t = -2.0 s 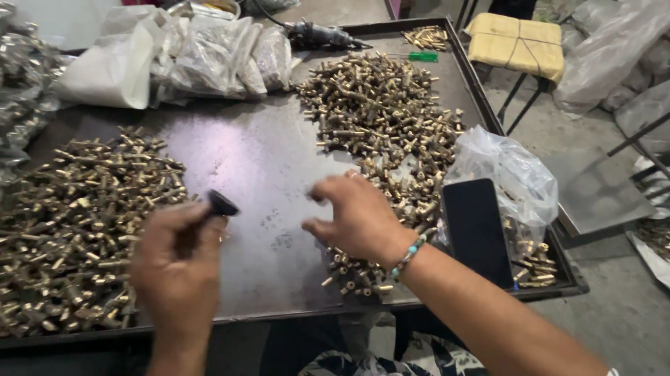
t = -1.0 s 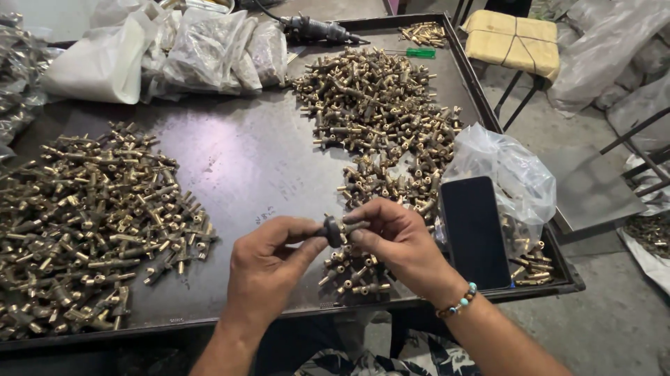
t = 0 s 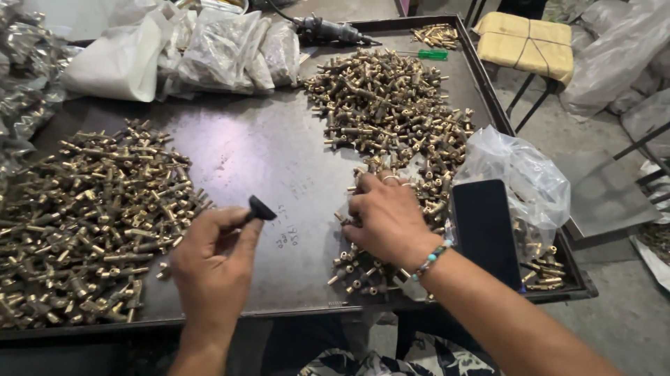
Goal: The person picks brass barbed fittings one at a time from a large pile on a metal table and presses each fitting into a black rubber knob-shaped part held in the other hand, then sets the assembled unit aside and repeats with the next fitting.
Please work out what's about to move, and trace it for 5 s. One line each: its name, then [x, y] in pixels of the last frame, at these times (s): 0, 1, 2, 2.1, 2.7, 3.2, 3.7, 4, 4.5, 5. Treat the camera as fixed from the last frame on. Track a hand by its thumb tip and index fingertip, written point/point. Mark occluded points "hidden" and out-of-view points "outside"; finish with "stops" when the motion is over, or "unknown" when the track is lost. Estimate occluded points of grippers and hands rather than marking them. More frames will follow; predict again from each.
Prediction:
black rubber knob: [260, 209] [342, 232] [237, 198] [265, 212] [314, 237] [339, 240] [352, 247] [351, 255] [301, 233] [294, 244]
brass barbed fitting: [308, 230] [226, 244] stops
brass barbed fitting: hidden [358, 230] [201, 280] stops
brass barbed fitting: hidden hidden hidden hidden [340, 255] [362, 234] [368, 247] [371, 251] [364, 220] hidden
left hand: [256, 222]/[244, 215] [332, 242]/[330, 226] [236, 215]/[224, 206] [255, 222]/[245, 212] [306, 247]/[301, 237] [329, 250]/[325, 236] [343, 259]/[340, 243] [337, 261]/[340, 252] [300, 250]/[294, 239] [283, 256]/[272, 247]
right hand: [344, 228]/[352, 213] [369, 240]/[363, 225] [337, 265]/[322, 239] [345, 278]/[336, 268] [345, 266]/[349, 257] [378, 236]/[370, 236] [377, 248]/[370, 253] [369, 262]/[365, 250] [371, 221]/[372, 240] [363, 194]/[362, 178]

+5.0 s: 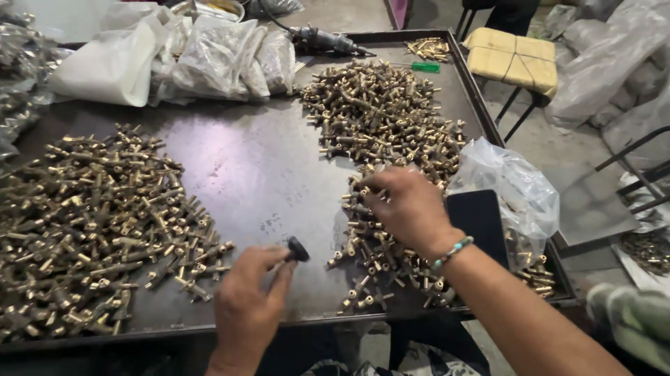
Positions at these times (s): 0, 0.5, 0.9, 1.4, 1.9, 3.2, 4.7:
black rubber knob: [296, 250] [301, 243] [325, 237] [335, 236] [327, 247] [344, 253] [337, 257]
brass barbed fitting: [366, 186] [353, 200] [352, 239] [363, 230] [361, 250] [251, 239] [251, 239]
left hand: [285, 262]/[274, 252] [297, 256]/[289, 245] [317, 249]/[314, 235] [325, 246]/[325, 230] [314, 249]/[319, 245] [332, 266]/[330, 253] [321, 267]/[318, 255]
right hand: [365, 201]/[364, 186] [356, 214]/[360, 208] [355, 245]/[346, 239] [361, 236]/[354, 230] [356, 249]/[353, 238] [376, 243]/[374, 234] [371, 245]/[368, 242]

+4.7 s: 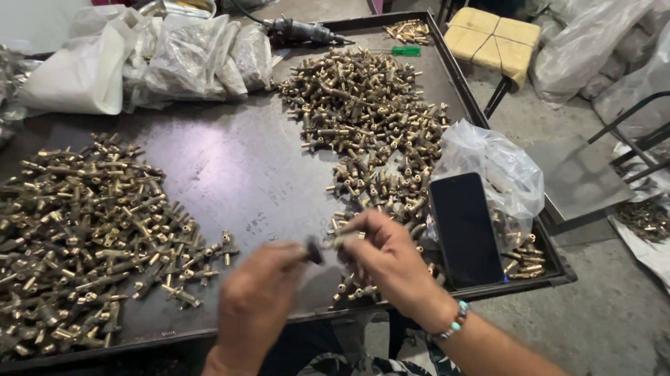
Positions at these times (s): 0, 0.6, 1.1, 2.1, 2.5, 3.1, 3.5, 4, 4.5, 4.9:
black rubber knob: [313, 252] [269, 243] [299, 238] [315, 243] [221, 208] [300, 237] [308, 237] [308, 225] [324, 241] [319, 248]
brass barbed fitting: hidden [311, 242] [328, 232] [332, 238] [301, 207] hidden hidden hidden hidden hidden
brass barbed fitting: hidden hidden hidden hidden hidden [336, 223] [327, 215] [332, 218] [339, 240] [339, 240]
left hand: [297, 263]/[292, 251] [264, 256]/[254, 244] [291, 250]/[284, 236] [303, 256]/[302, 244] [224, 227]/[212, 220] [293, 248]/[286, 237] [299, 248]/[293, 238] [298, 236]/[293, 223] [310, 250]/[311, 241] [306, 260]/[303, 245]
right hand: [349, 236]/[346, 233] [322, 250]/[331, 241] [342, 237]/[335, 227] [333, 235]/[344, 249] [325, 211]/[319, 197] [341, 231]/[344, 219] [331, 220]/[340, 212] [344, 219]/[334, 213] [343, 246]/[334, 240] [340, 228]/[354, 253]

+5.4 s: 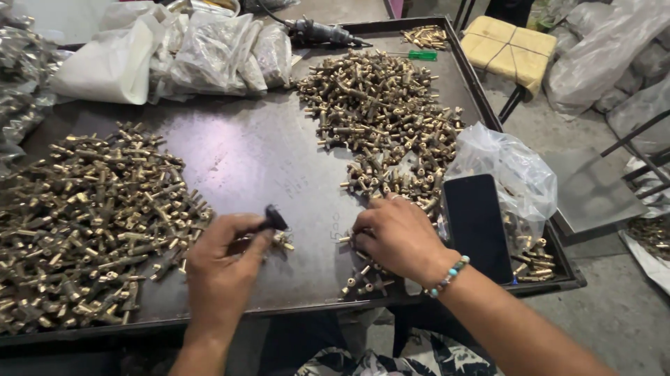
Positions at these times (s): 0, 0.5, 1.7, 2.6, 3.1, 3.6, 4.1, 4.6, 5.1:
black rubber knob: [274, 218] [332, 225] [373, 257] [331, 265] [318, 255] [312, 248] [323, 267] [311, 262] [250, 272]
brass barbed fitting: [349, 239] [364, 220] [373, 243] [262, 214] stops
brass barbed fitting: hidden hidden hidden hidden [348, 229] [334, 244] [339, 253] [329, 258] [270, 261]
left hand: [264, 230]/[256, 220] [322, 235]/[319, 222] [359, 269]/[357, 257] [323, 278]/[317, 268] [314, 268]/[307, 260] [307, 263]/[299, 251] [311, 275]/[308, 264] [301, 274]/[301, 260] [243, 287]/[238, 276]
right hand: [358, 239]/[361, 232] [374, 221]/[370, 215] [382, 234]/[388, 261] [352, 260]/[360, 248] [342, 239]/[338, 221] [345, 239]/[344, 241] [347, 252]/[340, 250] [334, 260]/[333, 261] [279, 256]/[288, 275]

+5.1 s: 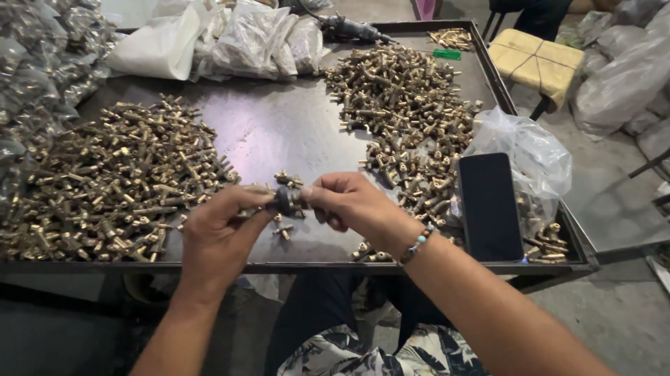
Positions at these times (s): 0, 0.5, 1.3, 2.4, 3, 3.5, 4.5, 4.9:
black rubber knob: [283, 201] [235, 199] [322, 207] [296, 204] [269, 208] [212, 174] [337, 198] [341, 203]
brass barbed fitting: [299, 197] [334, 199] hidden hidden hidden hidden hidden hidden
brass barbed fitting: hidden hidden hidden [320, 200] [298, 195] [352, 124] hidden hidden
left hand: [275, 213]/[273, 201] [234, 215]/[229, 205] [315, 218]/[312, 209] [288, 216]/[282, 199] [256, 216]/[257, 207] [216, 186]/[201, 182] [328, 206]/[326, 197] [330, 212]/[330, 201]
right hand: [308, 193]/[314, 212] [342, 194]/[346, 211] [360, 233]/[360, 222] [325, 205]/[318, 197] [303, 196]/[299, 194] [365, 134]/[354, 118] [368, 208]/[363, 197] [368, 213]/[363, 201]

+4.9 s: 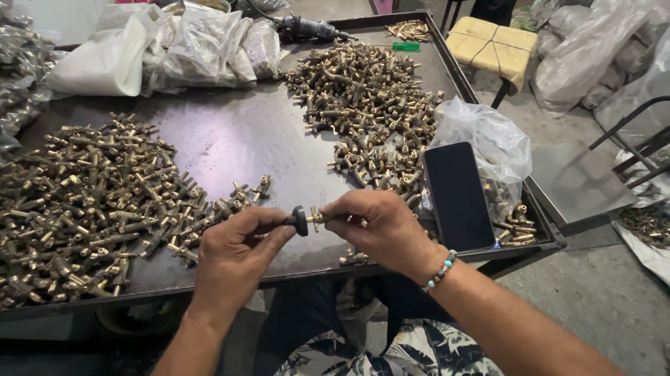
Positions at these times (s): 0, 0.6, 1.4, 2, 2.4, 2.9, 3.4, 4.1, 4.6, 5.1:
black rubber knob: [299, 220] [300, 232] [253, 231] [304, 220] [294, 223] [292, 220] [289, 223] [296, 232] stops
brass barbed fitting: [319, 217] [313, 227] [313, 187] hidden hidden hidden hidden hidden hidden hidden
brass barbed fitting: hidden hidden hidden hidden [335, 196] [317, 202] [311, 220] [311, 228] [308, 227] [314, 230]
left hand: [289, 231]/[288, 220] [287, 235]/[290, 231] [247, 248]/[239, 235] [295, 233]/[288, 223] [287, 234]/[282, 228] [285, 232]/[281, 230] [282, 235]/[278, 225] [287, 243]/[283, 229] [284, 242]/[286, 226] [283, 246]/[280, 232]
right hand: [330, 227]/[323, 216] [326, 231]/[316, 224] [323, 201]/[316, 186] [345, 203]/[339, 177] [332, 200]/[336, 186] [322, 221]/[321, 197] [326, 215]/[318, 211] [320, 229]/[313, 222] [316, 234]/[312, 225] [321, 233]/[313, 225]

